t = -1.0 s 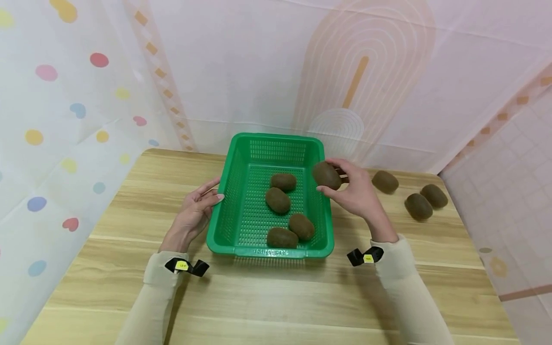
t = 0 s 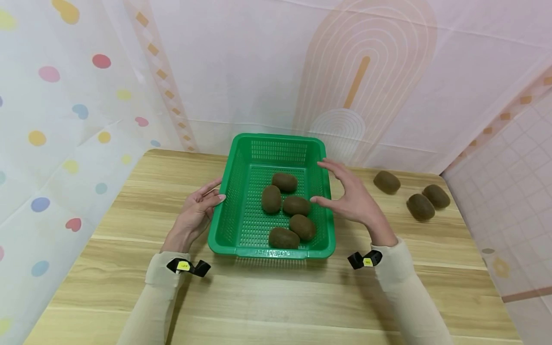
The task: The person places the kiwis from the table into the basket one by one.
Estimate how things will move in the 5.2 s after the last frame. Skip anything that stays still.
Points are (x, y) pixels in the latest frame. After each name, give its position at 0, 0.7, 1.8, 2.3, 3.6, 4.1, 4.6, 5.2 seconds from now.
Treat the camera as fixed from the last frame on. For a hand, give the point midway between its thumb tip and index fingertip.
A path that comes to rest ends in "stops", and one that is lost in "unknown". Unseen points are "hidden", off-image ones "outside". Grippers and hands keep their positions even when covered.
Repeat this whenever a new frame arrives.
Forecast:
brown kiwi: (387, 182) (387, 182) (387, 182) (388, 181) (383, 181) (379, 178) (372, 170) (361, 165)
right hand: (302, 181) (331, 167) (365, 167) (372, 171) (369, 178) (365, 174) (357, 167) (347, 162)

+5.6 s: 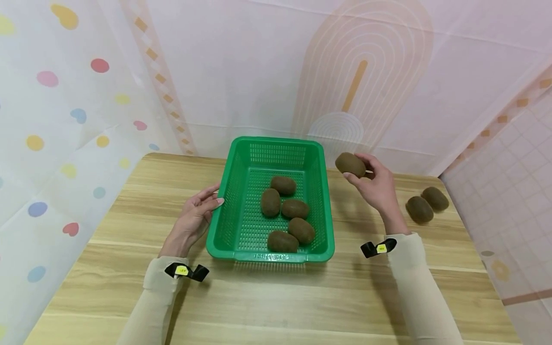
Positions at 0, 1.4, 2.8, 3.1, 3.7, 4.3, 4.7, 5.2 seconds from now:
brown kiwi: (350, 165) (307, 186) (300, 177) stops
right hand: (336, 164) (304, 170) (340, 169) (351, 169) (377, 174) (395, 185) (400, 194) (406, 203)

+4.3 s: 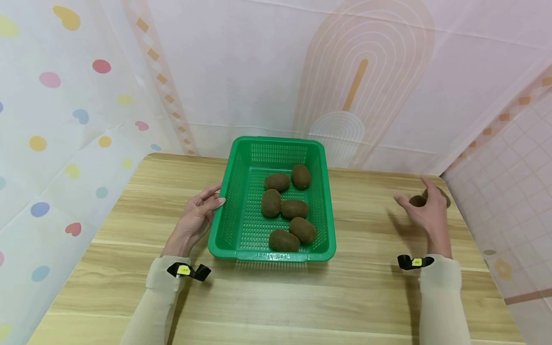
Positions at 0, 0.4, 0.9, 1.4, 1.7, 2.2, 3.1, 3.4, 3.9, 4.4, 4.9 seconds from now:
brown kiwi: (419, 203) (420, 205) (421, 206) (419, 205) (415, 203) (399, 196) (373, 184) (365, 181) (352, 176) (336, 171) (318, 166)
right hand: (396, 184) (402, 194) (407, 202) (403, 199) (399, 197) (382, 192) (356, 181) (348, 178) (334, 173) (318, 168) (300, 165)

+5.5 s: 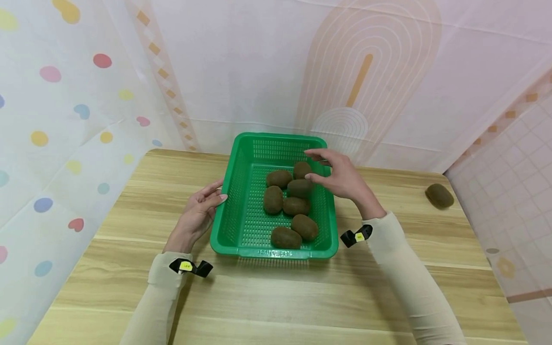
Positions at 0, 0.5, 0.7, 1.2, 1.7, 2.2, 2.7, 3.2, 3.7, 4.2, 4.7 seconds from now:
brown kiwi: (439, 196) (439, 196) (439, 196) (439, 196) (439, 196) (439, 196) (439, 196) (439, 196) (441, 196) (437, 194) (428, 186)
right hand: (293, 165) (306, 163) (314, 161) (338, 161) (361, 162) (388, 167) (410, 172) (420, 180) (427, 194) (423, 193) (412, 185)

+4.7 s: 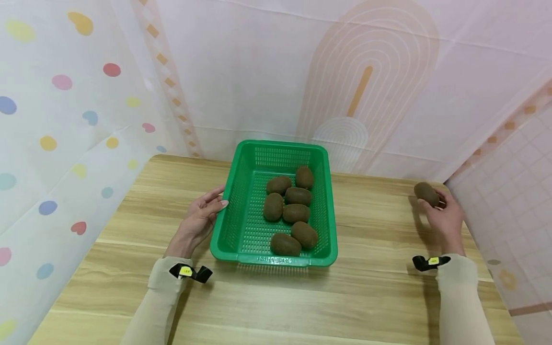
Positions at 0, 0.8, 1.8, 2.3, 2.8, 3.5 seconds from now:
brown kiwi: (427, 195) (414, 179) (380, 170) (361, 170) (338, 175) hidden
right hand: (412, 193) (401, 178) (367, 171) (348, 172) (325, 176) unknown

